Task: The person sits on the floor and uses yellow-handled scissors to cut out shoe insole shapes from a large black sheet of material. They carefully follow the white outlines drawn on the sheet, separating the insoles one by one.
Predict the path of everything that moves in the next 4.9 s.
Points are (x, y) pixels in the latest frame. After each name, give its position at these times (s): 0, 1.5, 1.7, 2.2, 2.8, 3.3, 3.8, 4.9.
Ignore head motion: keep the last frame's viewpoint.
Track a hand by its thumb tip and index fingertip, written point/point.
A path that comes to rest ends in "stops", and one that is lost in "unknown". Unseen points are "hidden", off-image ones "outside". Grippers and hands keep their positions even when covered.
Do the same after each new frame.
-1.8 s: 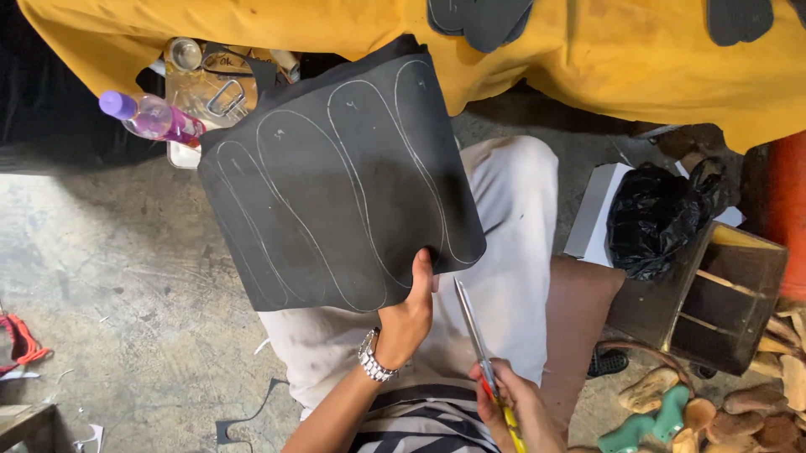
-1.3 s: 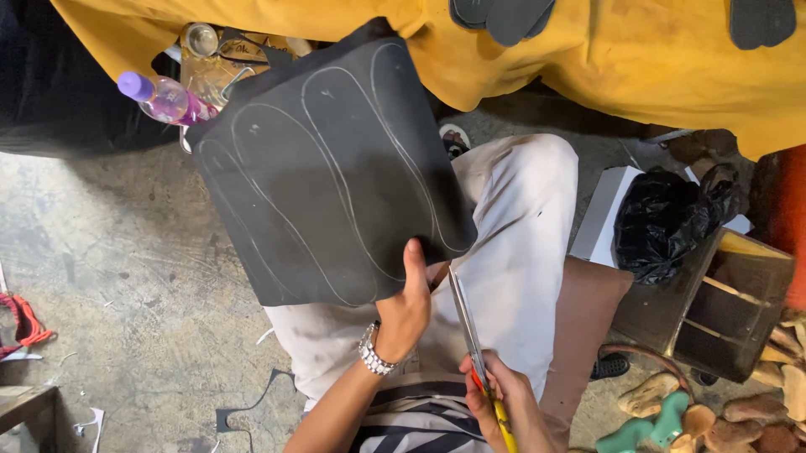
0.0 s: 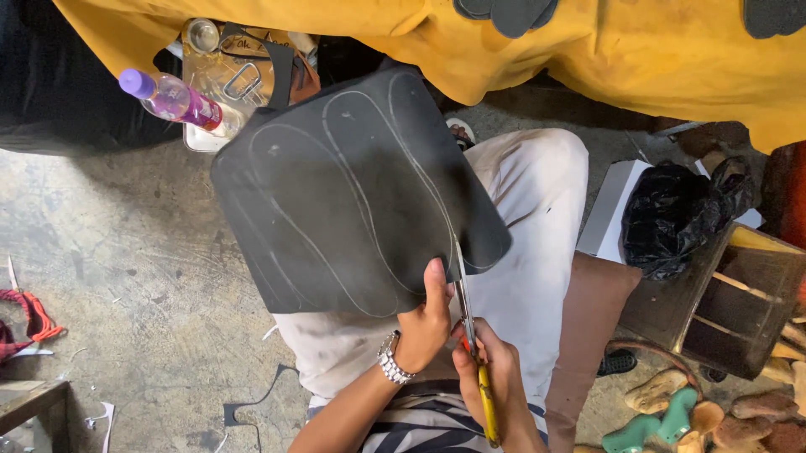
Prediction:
yellow-handled scissors: (470, 333) (483, 322) (481, 315) (488, 312) (496, 306) (520, 325) (519, 316) (526, 306)
large black sheet with insole outlines: (356, 199) (375, 210) (374, 209) (378, 215) (385, 219) (391, 225) (392, 232) (377, 231)
left hand: (438, 267)/(441, 297) (447, 261)/(458, 298) (450, 266)/(456, 299) (451, 270)/(450, 299) (456, 276)/(459, 293) (469, 279)/(475, 310) (470, 283)/(473, 295) (457, 279)/(466, 307)
right hand: (457, 347)/(458, 348) (460, 332)/(471, 332) (454, 331)/(475, 334) (466, 321)/(478, 328) (474, 318)/(485, 323) (508, 342)/(504, 335) (504, 329)/(508, 335) (517, 321)/(515, 326)

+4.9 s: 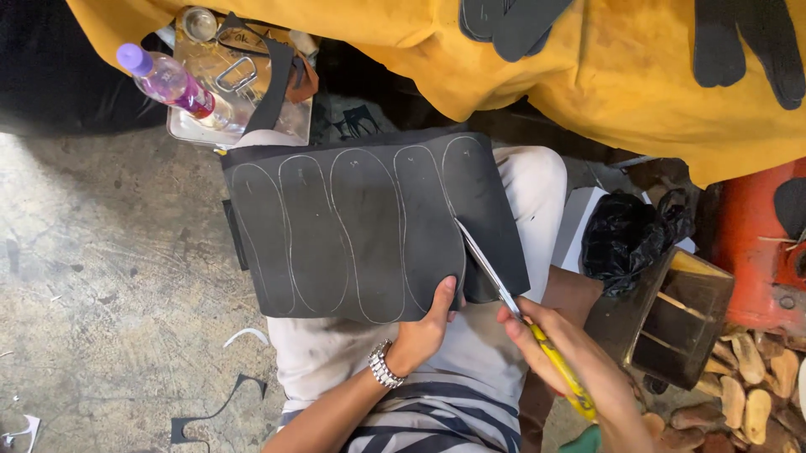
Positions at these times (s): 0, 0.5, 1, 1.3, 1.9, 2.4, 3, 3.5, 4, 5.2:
yellow-handled scissors: (513, 306) (487, 294) (485, 291) (487, 292) (478, 282) (480, 281) (481, 277) (474, 274) (472, 264) (465, 244)
large black sheet with insole outlines: (374, 229) (376, 228) (382, 231) (386, 224) (373, 219) (364, 217) (361, 217) (360, 215) (359, 215) (343, 208)
left hand: (451, 277)/(457, 305) (449, 284)/(449, 295) (454, 289)/(456, 304) (450, 325)/(439, 334) (439, 154)/(407, 158) (432, 153)/(401, 154) (433, 153)/(400, 156) (435, 152)/(417, 158) (429, 136)/(398, 157) (406, 106)/(442, 112)
right hand: (506, 318)/(500, 325) (472, 306)/(480, 312) (467, 301)/(487, 317) (467, 302)/(483, 312) (455, 300)/(473, 293) (453, 295)/(481, 299) (454, 289)/(490, 296) (452, 280)/(475, 284) (446, 272)/(482, 282) (442, 251)/(457, 245)

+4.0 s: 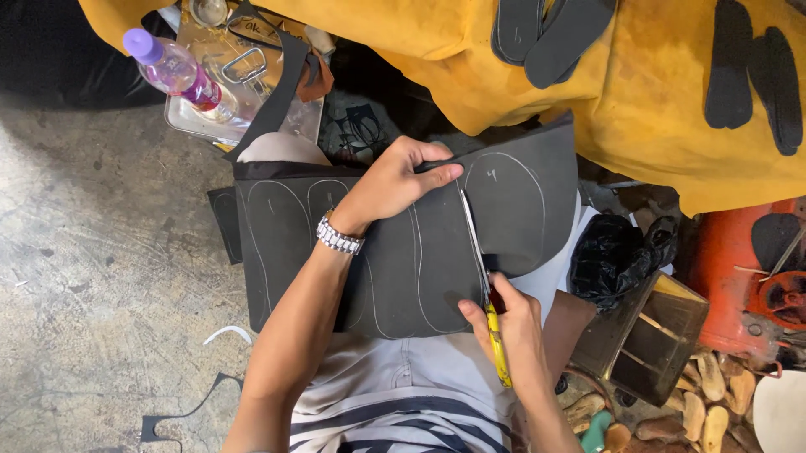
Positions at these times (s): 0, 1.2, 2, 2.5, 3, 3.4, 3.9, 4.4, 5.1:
yellow-handled scissors: (486, 292) (476, 268) (489, 253) (493, 262) (504, 275) (497, 253) (499, 258) (528, 330) (541, 318)
large black sheet with insole outlines: (393, 249) (388, 248) (411, 252) (408, 250) (382, 254) (381, 258) (350, 245) stops
black piece with one insole outline: hidden hidden hidden hidden (521, 217) (528, 205) (528, 207) (521, 208) (430, 291)
left hand: (461, 165)/(427, 183) (441, 132)/(474, 140) (475, 193)/(515, 133) (476, 183)/(503, 146) (470, 190)/(479, 186) (480, 206)/(496, 152) (471, 197)/(504, 161) (494, 158)/(479, 164) (341, 308)/(326, 307)
right hand: (459, 298)/(494, 310) (453, 274)/(467, 268) (469, 262)/(477, 254) (475, 274)/(480, 262) (492, 290)/(485, 284) (474, 268)/(489, 261) (472, 272)/(496, 272) (528, 335)/(510, 327) (526, 339)/(514, 303)

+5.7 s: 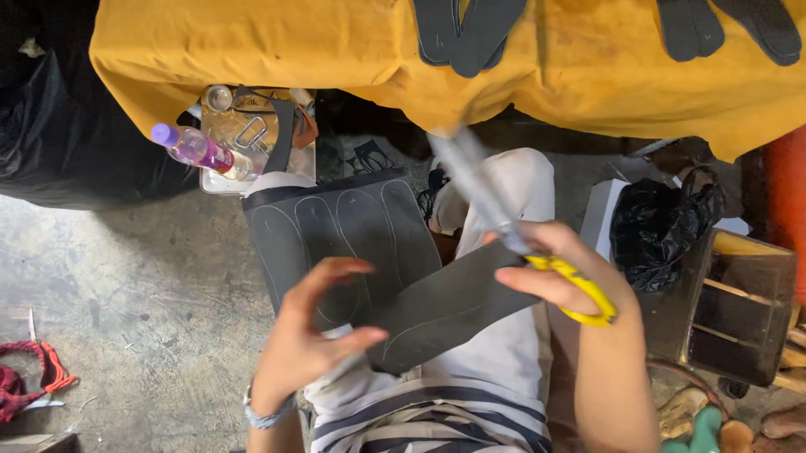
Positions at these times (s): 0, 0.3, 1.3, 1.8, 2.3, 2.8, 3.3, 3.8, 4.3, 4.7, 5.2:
yellow-handled scissors: (514, 242) (493, 228) (477, 301) (475, 328) (475, 331) (473, 332) (482, 330) (482, 327) (487, 321) (485, 324) (480, 329)
black piece with one insole outline: (447, 306) (420, 324) (426, 312) (404, 310) (401, 313) (399, 316) (409, 311) (415, 321) (393, 323) (393, 326) (383, 331)
left hand: (387, 335)/(372, 269) (433, 318)/(426, 304) (416, 285)/(404, 292) (381, 284)/(367, 295) (381, 281)/(372, 273) (383, 281)/(370, 272) (400, 289)/(388, 295) (406, 296)/(393, 298) (397, 298)/(388, 291) (403, 304)/(396, 297) (398, 311)/(394, 297)
right hand: (502, 278)/(487, 250) (465, 253)/(459, 238) (452, 308)/(475, 310) (452, 359)/(461, 311) (450, 355)/(463, 318) (449, 360)/(462, 320) (459, 357)/(471, 316) (460, 362)/(470, 316) (464, 365)/(480, 321) (466, 377)/(472, 318) (469, 388)/(469, 326)

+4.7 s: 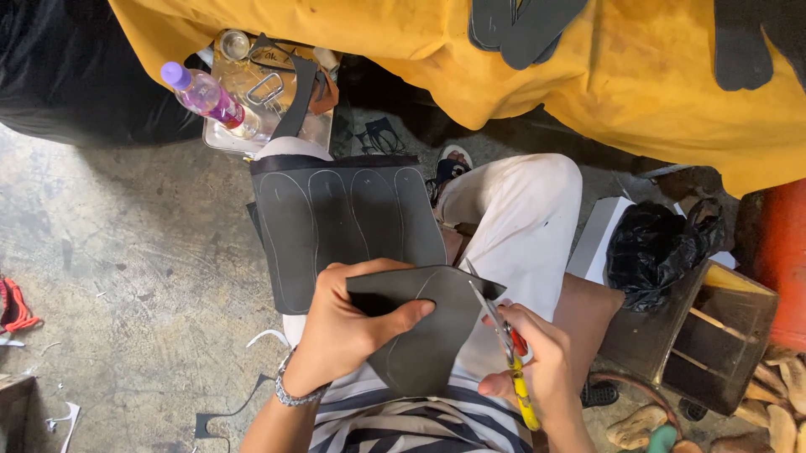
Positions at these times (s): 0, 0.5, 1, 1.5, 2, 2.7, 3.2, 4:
black piece with one insole outline: (418, 327) (408, 332) (405, 330) (376, 335) (371, 319) (370, 304) (366, 288) (368, 257)
left hand: (431, 306)/(424, 297) (427, 313)/(423, 298) (419, 315)/(423, 300) (375, 316)/(379, 305) (453, 305)/(452, 343) (445, 309)/(449, 337) (457, 309)/(435, 339) (447, 301)/(430, 323)
right hand: (484, 389)/(488, 325) (485, 400)/(484, 333) (478, 391)/(490, 329) (468, 373)/(479, 329) (468, 387)/(474, 332) (470, 383)/(479, 340) (473, 384)/(481, 333) (472, 381)/(484, 340)

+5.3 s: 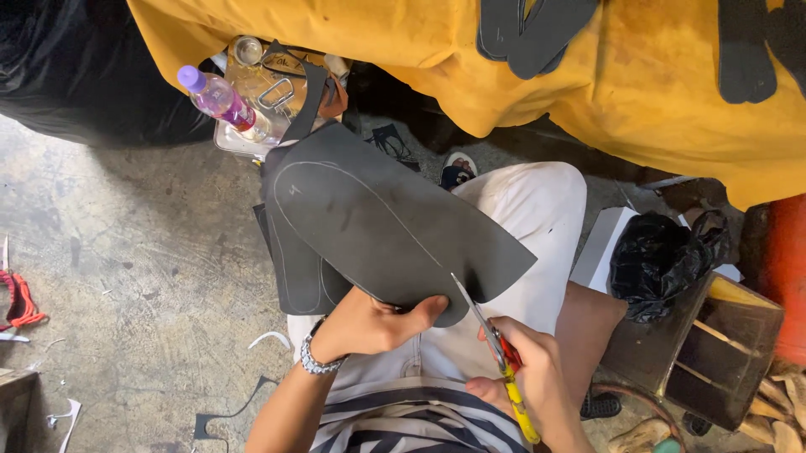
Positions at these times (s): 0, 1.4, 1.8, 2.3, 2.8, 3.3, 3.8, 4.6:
yellow-handled scissors: (495, 344) (489, 342) (487, 343) (487, 339) (482, 338) (484, 338) (486, 333) (480, 335)
black piece with one insole outline: (384, 229) (384, 216) (406, 216) (412, 217) (407, 223) (420, 233) (419, 233) (420, 246)
left hand: (442, 299)/(416, 316) (431, 270)/(431, 273) (441, 283)/(430, 304) (435, 279)/(424, 294) (420, 257)/(425, 255) (429, 264)/(434, 263) (435, 269)/(440, 265) (418, 260)/(420, 263)
right hand: (469, 387)/(484, 344) (463, 376)/(484, 352) (463, 372)/(480, 352) (460, 368)/(478, 348) (450, 370)/(478, 350) (456, 369)/(489, 358) (458, 364)/(492, 352) (453, 363)/(478, 340)

